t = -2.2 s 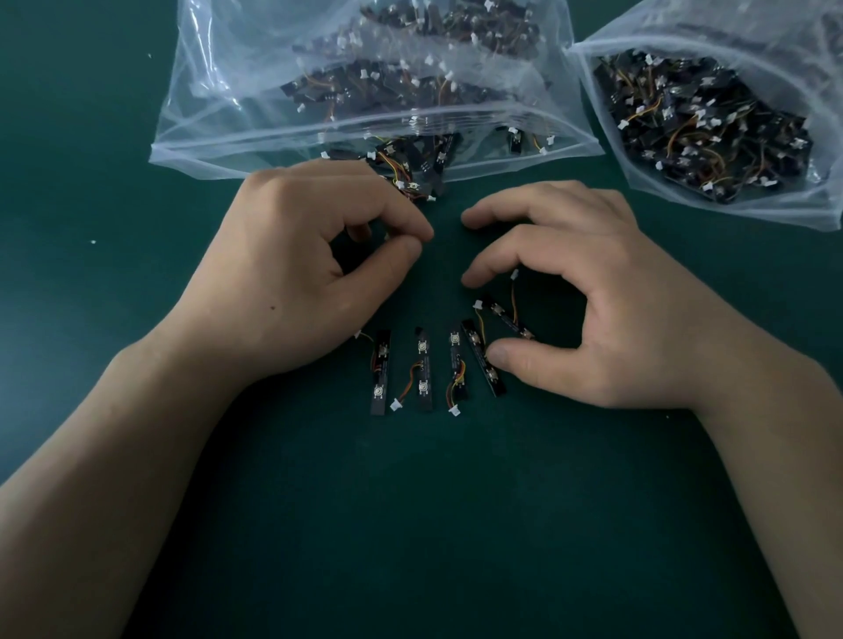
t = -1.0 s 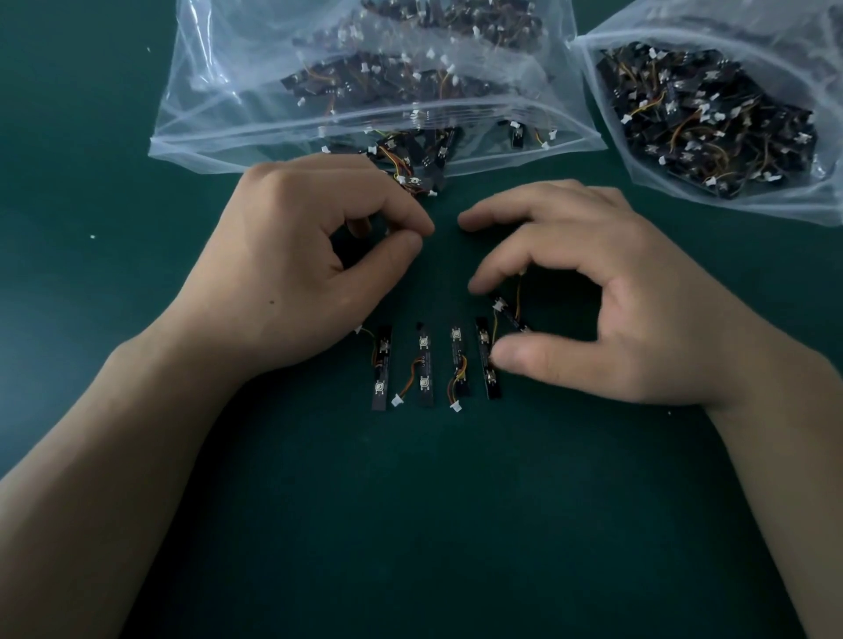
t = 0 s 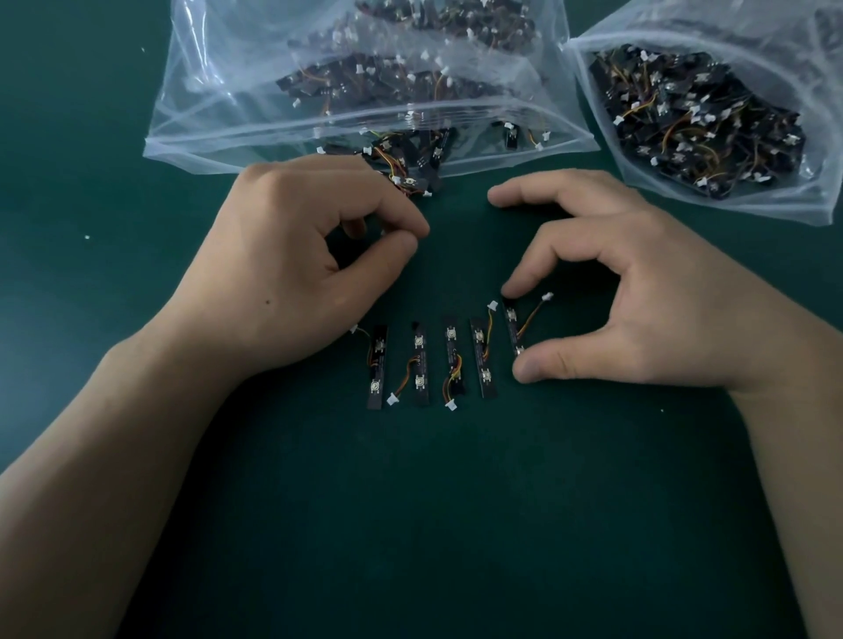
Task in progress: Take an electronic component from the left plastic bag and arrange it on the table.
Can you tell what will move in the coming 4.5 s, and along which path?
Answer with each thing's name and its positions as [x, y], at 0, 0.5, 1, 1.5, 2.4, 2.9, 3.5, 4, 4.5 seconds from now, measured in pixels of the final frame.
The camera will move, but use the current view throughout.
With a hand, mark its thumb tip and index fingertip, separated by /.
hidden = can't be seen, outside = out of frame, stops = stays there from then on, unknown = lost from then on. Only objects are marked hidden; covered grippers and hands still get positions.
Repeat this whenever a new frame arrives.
black circuit strip with orange wire: [515, 332] [513, 341] [514, 347] stops
black circuit strip with orange wire: hidden hidden hidden hidden [420, 162] [420, 166] [440, 181] [453, 213] [459, 220]
black circuit strip with orange wire: hidden hidden hidden hidden hidden [417, 185] [431, 242] [425, 257] [427, 251]
left hand: [395, 235]/[408, 234] [396, 234]/[409, 235] [396, 234]/[409, 233] [371, 215]/[404, 175] [398, 231]/[410, 165] [392, 227]/[404, 138] [393, 232]/[415, 225] [387, 234]/[415, 234] [354, 245]/[405, 229]
right hand: [512, 381]/[504, 307] [512, 385]/[521, 314] [513, 360]/[517, 299] [503, 197]/[490, 182] [467, 219]/[426, 176] [481, 204]/[448, 182] [488, 198]/[471, 203] [475, 216]/[469, 215] [479, 214]/[463, 208]

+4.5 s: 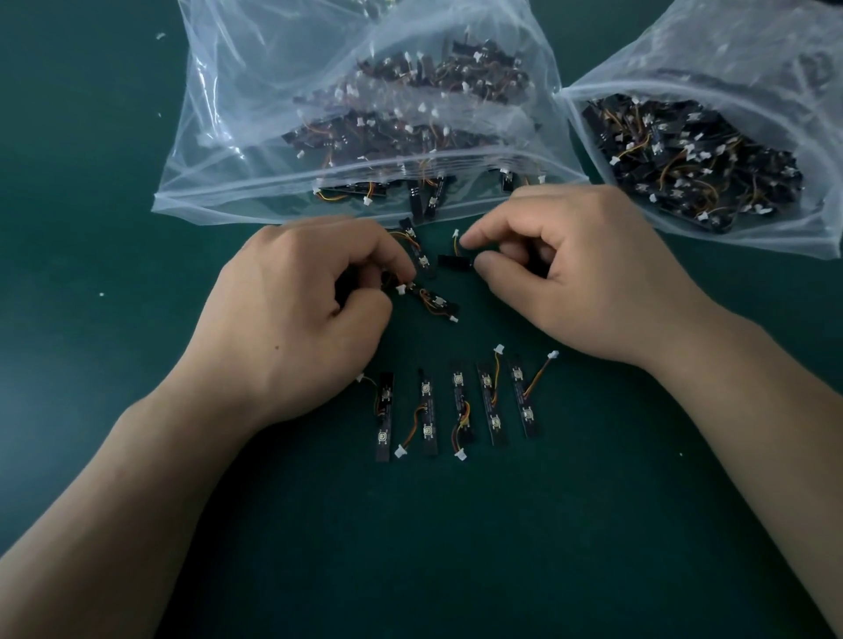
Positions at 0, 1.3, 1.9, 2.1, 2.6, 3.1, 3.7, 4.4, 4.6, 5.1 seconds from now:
black circuit strip with orange wire: [461, 264] [476, 247] [482, 269] [493, 281] [503, 283] stops
black circuit strip with orange wire: hidden hidden hidden hidden [384, 271] [377, 288] hidden hidden hidden [376, 286]
left hand: [358, 295]/[408, 276] [402, 293]/[376, 294] [373, 283]/[408, 283] [387, 285]/[400, 286] [370, 269]/[396, 255] [367, 314]/[406, 269] [379, 308]/[408, 277] [373, 300]/[397, 278] [399, 304]/[398, 281] [364, 280]/[384, 266]
right hand: [481, 258]/[465, 251] [494, 242]/[487, 244] [500, 259]/[491, 259] [511, 256]/[496, 263] [543, 243]/[492, 270] [485, 268]/[466, 263] [499, 273]/[457, 294] [472, 274]/[438, 287] [469, 278]/[438, 286] [459, 297]/[436, 288]

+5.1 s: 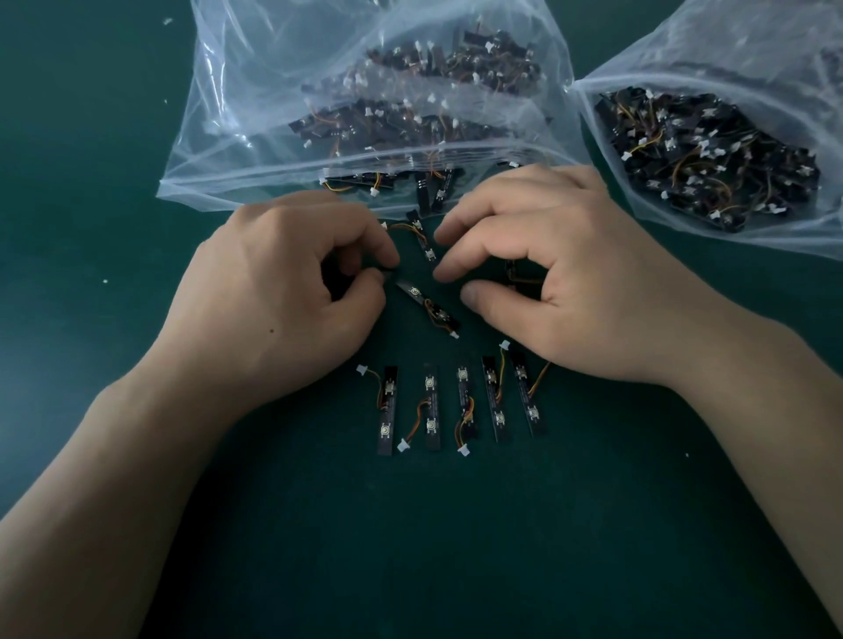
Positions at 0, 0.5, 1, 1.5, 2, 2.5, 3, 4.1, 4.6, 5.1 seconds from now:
black circuit strip with orange wire: [428, 304] [428, 304] [427, 305] [428, 305] [424, 307] [415, 312] stops
black circuit strip with orange wire: [423, 240] [423, 240] [423, 240] [423, 240] [423, 240] [421, 242] [421, 243] [424, 260] [434, 267] [445, 306]
black circuit strip with orange wire: [381, 279] [373, 296] [375, 301] [378, 300] [383, 306] [384, 309] [387, 311] [387, 315] [385, 331] [385, 331]
left hand: [370, 273]/[390, 259] [349, 258]/[380, 253] [347, 272]/[385, 269] [367, 269]/[388, 268] [377, 318]/[391, 283] [366, 312]/[389, 289] [385, 322]/[389, 288] [387, 303]/[401, 255] [418, 304]/[394, 284] [407, 301]/[401, 283]
right hand: [465, 292]/[442, 282] [455, 300]/[438, 287] [450, 303]/[430, 303] [448, 298]/[423, 295] [442, 314]/[425, 305] [431, 304]/[427, 298] [428, 305]/[427, 295] [455, 269]/[436, 255] [451, 281]/[428, 268] [450, 314]/[449, 303]

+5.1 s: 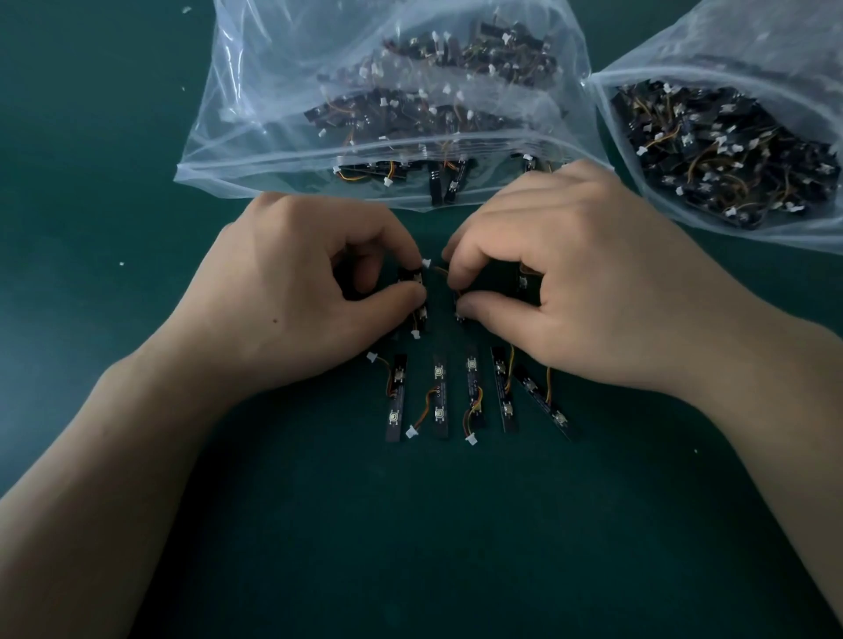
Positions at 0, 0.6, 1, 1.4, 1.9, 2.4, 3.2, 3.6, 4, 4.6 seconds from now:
black circuit strip with orange wire: [544, 402] [544, 402] [544, 402] [544, 402] [551, 405] [545, 381] stops
black circuit strip with orange wire: [456, 295] [456, 309] stops
black circuit strip with orange wire: hidden hidden hidden hidden hidden hidden hidden hidden [363, 143] [370, 175]
left hand: [418, 289]/[412, 271] [377, 259]/[417, 249] [387, 277]/[417, 267] [407, 262]/[417, 259] [420, 256]/[417, 261] [415, 253]/[418, 264] [413, 253]/[417, 267] [412, 241]/[422, 230] [408, 228]/[407, 157] [346, 213]/[368, 204]
right hand: [460, 303]/[459, 293] [457, 314]/[462, 306] [512, 242]/[503, 242] [565, 258]/[534, 243] [525, 383]/[496, 179] [557, 254]/[527, 213] [550, 233]/[515, 241] [548, 226]/[513, 248] stops

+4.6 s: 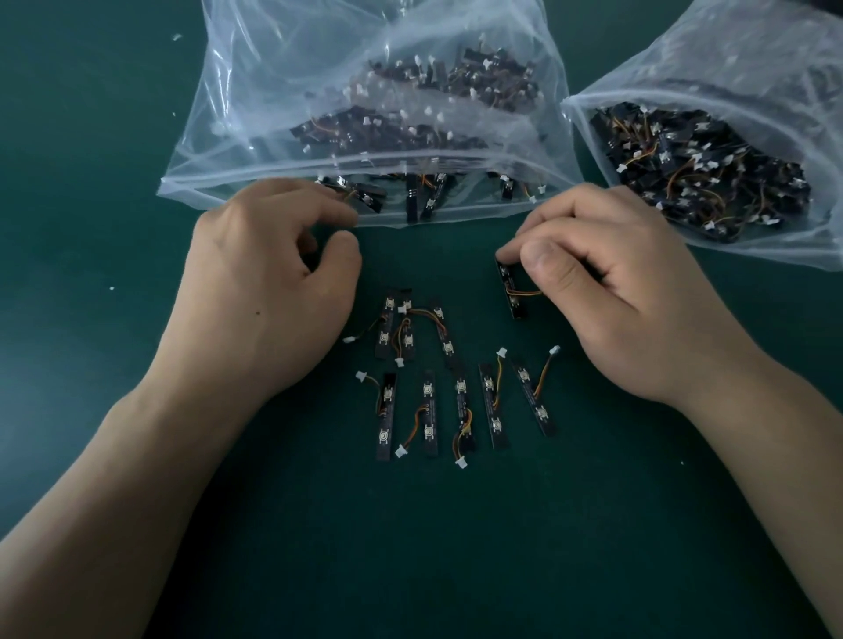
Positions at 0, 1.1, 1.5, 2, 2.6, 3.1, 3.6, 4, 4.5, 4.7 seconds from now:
black circuit strip with orange wire: [358, 196] [471, 303] [475, 316] [462, 325] [462, 318] [474, 328] stops
left hand: [335, 234]/[357, 224] [450, 294]/[454, 281] [459, 303]/[469, 285] [453, 292]/[456, 275] [425, 314]/[428, 309] [444, 318]/[447, 314] [415, 276]/[432, 258] [384, 253]/[416, 246] [401, 287]/[422, 267] [407, 285]/[426, 268]
right hand: [534, 239]/[505, 269] [530, 237]/[504, 267] [530, 236]/[505, 267] [528, 238]/[503, 267] [530, 241]/[503, 265] [529, 239]/[504, 265] [547, 297]/[514, 256] [549, 254]/[510, 268] [547, 270]/[518, 302] [548, 270]/[519, 303]

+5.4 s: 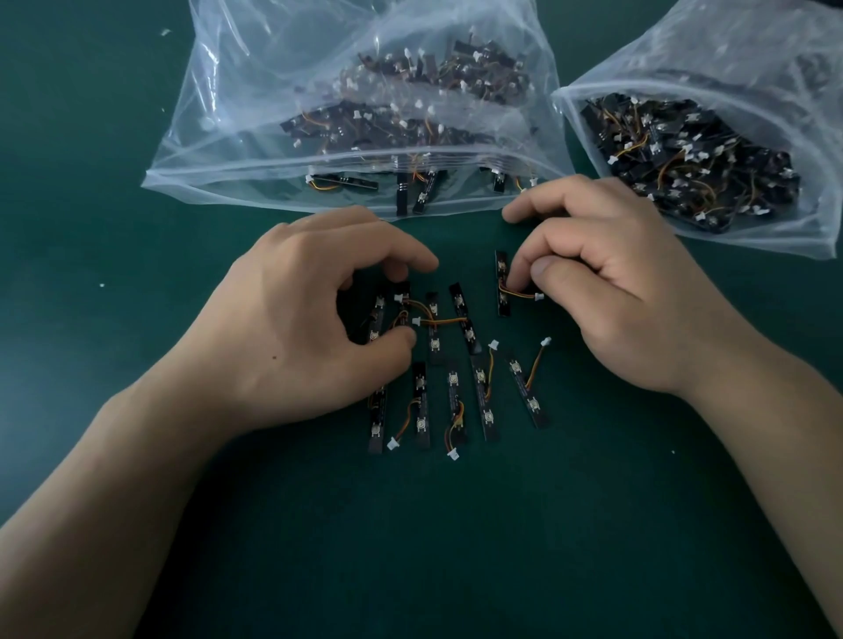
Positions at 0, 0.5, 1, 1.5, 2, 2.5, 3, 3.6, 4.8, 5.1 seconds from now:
black circuit strip with orange wire: [502, 282] [503, 283] [503, 291] [502, 290] [502, 291] [502, 292] [503, 291] [502, 307] [494, 299] [494, 299]
left hand: [403, 333]/[434, 270] [433, 327]/[434, 267] [373, 329]/[428, 272] [403, 325]/[431, 272] [395, 340]/[433, 282] [416, 335]/[438, 283] [425, 338]/[440, 283] [416, 341]/[441, 278] [421, 316]/[439, 269] [421, 317]/[439, 270]
right hand: [540, 262]/[512, 294] [543, 263]/[512, 296] [544, 255]/[511, 286] [535, 259]/[497, 275] [536, 258]/[499, 276] [536, 259]/[498, 276] [537, 258]/[499, 277] [524, 277]/[487, 295] [533, 383]/[483, 240] [520, 390]/[479, 244]

